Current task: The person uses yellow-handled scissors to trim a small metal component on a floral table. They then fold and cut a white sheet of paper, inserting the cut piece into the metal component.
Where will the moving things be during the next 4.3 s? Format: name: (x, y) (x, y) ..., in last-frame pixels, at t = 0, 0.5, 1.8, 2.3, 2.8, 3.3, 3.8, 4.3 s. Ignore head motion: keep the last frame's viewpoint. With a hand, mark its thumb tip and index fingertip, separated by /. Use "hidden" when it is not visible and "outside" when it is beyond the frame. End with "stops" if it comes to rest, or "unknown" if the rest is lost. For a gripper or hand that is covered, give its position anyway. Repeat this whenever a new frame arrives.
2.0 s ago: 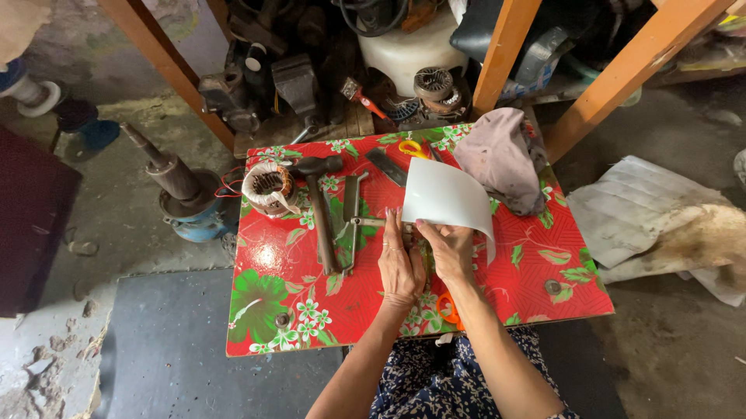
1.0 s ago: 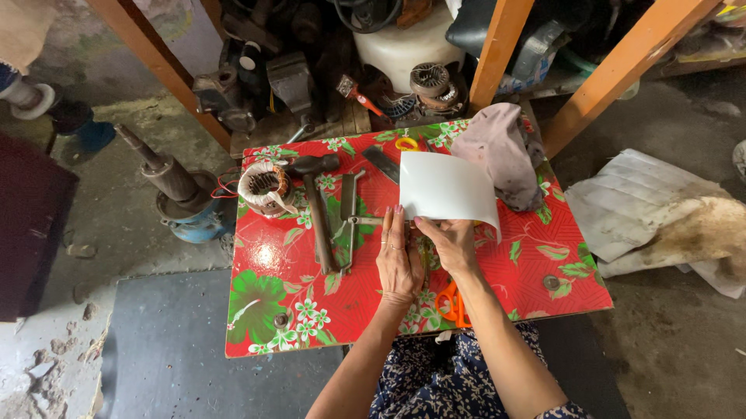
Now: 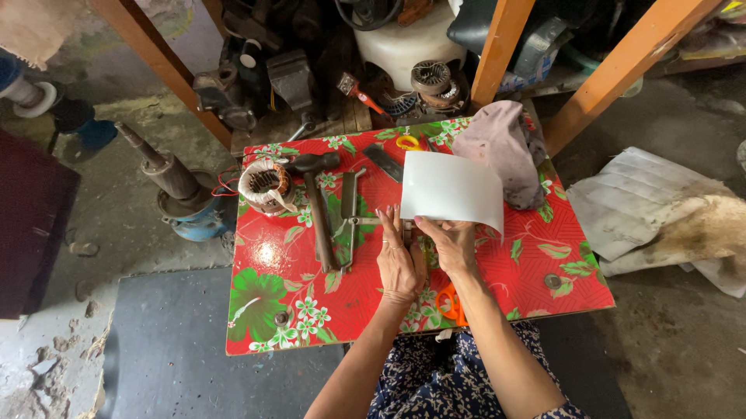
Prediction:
white paper sheet: (451, 189) (448, 189) (452, 197) (455, 195) (444, 200) (416, 172) (415, 170) (422, 170)
orange-handled scissors: (449, 290) (449, 290) (449, 290) (449, 290) (449, 290) (462, 278) (461, 274) (479, 302)
slotted metal stator with shaft: (404, 227) (404, 228) (387, 210) stops
left hand: (413, 243)/(377, 210) (414, 245)/(382, 210) (403, 225)/(359, 207) (413, 242)/(407, 233) (412, 237)/(417, 233) (411, 214)/(412, 221) (409, 209)/(409, 215) (410, 208)/(412, 211)
right hand: (418, 221)/(426, 208) (417, 221)/(424, 210) (427, 230)/(435, 213) (440, 233)/(440, 223) (436, 243)/(434, 226) (444, 284)/(464, 271) (451, 302)/(465, 273) (491, 346)/(487, 312)

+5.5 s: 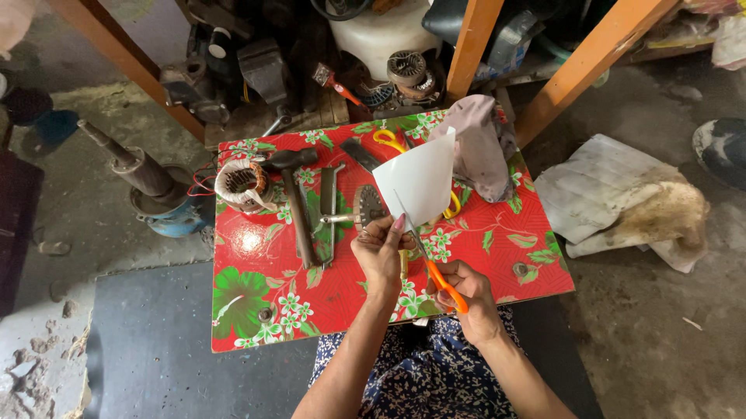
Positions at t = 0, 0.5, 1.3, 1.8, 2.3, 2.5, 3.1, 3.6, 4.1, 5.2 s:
white paper sheet: (417, 182) (417, 180) (417, 184) (427, 189) (430, 194) (440, 198) (435, 204) (444, 211) (448, 211) (457, 218)
left hand: (399, 218)/(402, 219) (398, 219)/(402, 220) (394, 213)/(401, 215) (401, 211)/(404, 220) (403, 220)/(407, 229) (402, 217)/(407, 223) (399, 208)/(400, 212) (404, 211)/(406, 217) (402, 201)/(405, 208) (408, 211)/(410, 222)

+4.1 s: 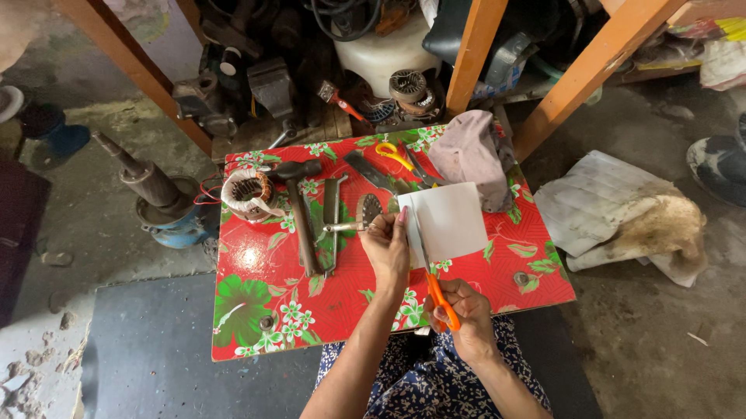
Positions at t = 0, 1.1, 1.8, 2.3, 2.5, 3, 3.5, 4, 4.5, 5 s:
white paper sheet: (445, 222) (454, 229) (464, 226) stops
orange-handled scissors: (430, 276) (427, 273) (425, 257) (455, 243) (456, 243) (436, 280) stops
narrow white paper strip: hidden hidden hidden (401, 243) (404, 236) (425, 249) (420, 258) (412, 252) (417, 255) (415, 263)
left hand: (402, 214)/(405, 221) (408, 223)/(410, 235) (409, 225)/(411, 240) (396, 234)/(401, 242) (403, 232)/(408, 237) (432, 252)/(427, 238) (411, 259)/(405, 243) (417, 252)/(414, 243) (412, 254)/(412, 250) (406, 261)/(406, 260)
right hand: (437, 308)/(432, 289) (430, 297)/(429, 282) (429, 279)/(427, 271) (453, 275)/(467, 256) (453, 275)/(469, 257) (435, 261)/(424, 237) (428, 265)/(429, 247) (427, 262)/(420, 242) (428, 263)/(420, 247) (421, 268)/(415, 256)

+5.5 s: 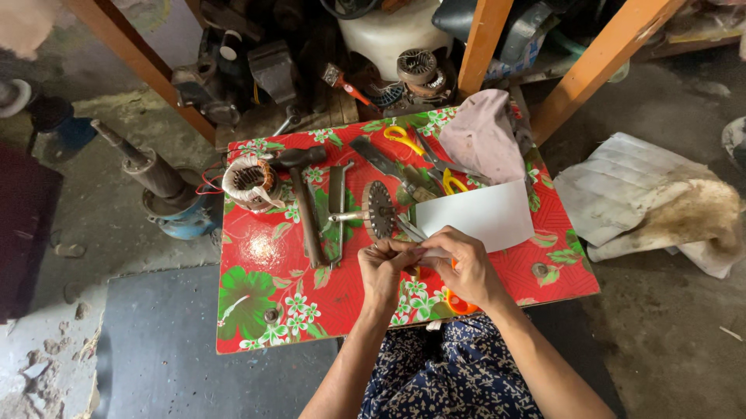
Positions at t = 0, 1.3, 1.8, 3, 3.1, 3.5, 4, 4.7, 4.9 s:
narrow white paper strip: (429, 251) (407, 244) (389, 220) (378, 198) (377, 196) (381, 198) (368, 200) (384, 191) (385, 193)
slotted metal stator with shaft: (379, 212) (379, 212) (377, 210) (370, 200) stops
left hand: (415, 250)/(414, 251) (402, 243)/(403, 241) (391, 232)/(350, 210) (382, 210)/(370, 192) stops
right hand: (430, 261)/(423, 247) (408, 251)/(414, 252) (394, 221)/(396, 219) (382, 193)/(383, 194) (380, 192)/(382, 193) (376, 199)/(380, 197) (371, 199)/(375, 198) (380, 195)/(385, 186) (376, 192)/(382, 185)

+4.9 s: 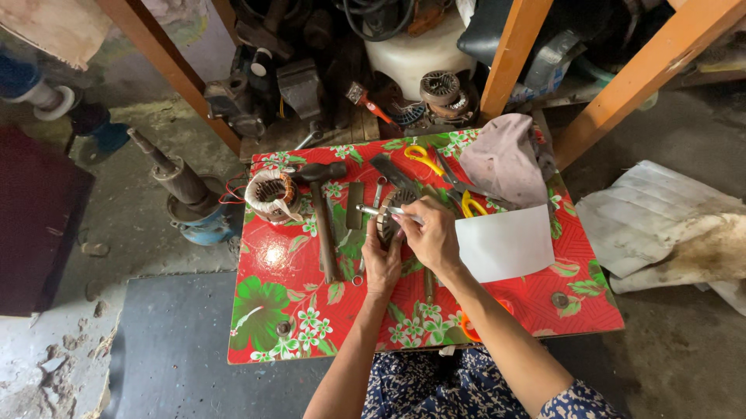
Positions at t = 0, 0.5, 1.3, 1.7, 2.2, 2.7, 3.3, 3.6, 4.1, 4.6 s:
narrow white paper strip: (406, 215) (404, 214) (411, 219) (414, 219) (421, 217) (421, 214) (418, 229) stops
slotted metal stator with shaft: (392, 216) (393, 216) (395, 217) (394, 216) (402, 216) (410, 213) stops
left hand: (402, 230)/(388, 211) (401, 232)/(388, 212) (402, 230)/(382, 203) (403, 230)/(381, 202) (409, 232)/(392, 206) (409, 226)/(401, 202) (404, 225)/(401, 201) (404, 224)/(394, 194) (403, 223)/(394, 196) (404, 225)/(399, 199)
right hand: (396, 214)/(403, 207) (396, 212)/(400, 210) (401, 223)/(406, 210) (399, 227)/(410, 202) (462, 208)/(442, 199) (423, 232)/(437, 198) (406, 235)/(413, 205) (412, 228)/(409, 205) (418, 230)/(407, 206) (409, 229)/(406, 205)

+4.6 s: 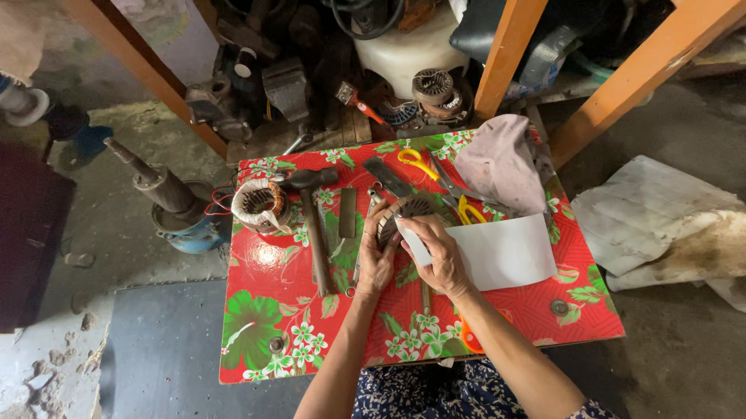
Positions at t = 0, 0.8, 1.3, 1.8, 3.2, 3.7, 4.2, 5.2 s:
narrow white paper strip: (415, 241) (419, 243) (418, 239) (423, 239) (428, 229) (411, 222) (412, 243) (402, 230)
right hand: (405, 242)/(402, 218) (398, 245)/(405, 223) (391, 231)/(407, 218) (398, 227)/(407, 220) (397, 224)/(400, 218) (398, 220)/(399, 218) (390, 228)/(398, 220) (385, 240)/(403, 227)

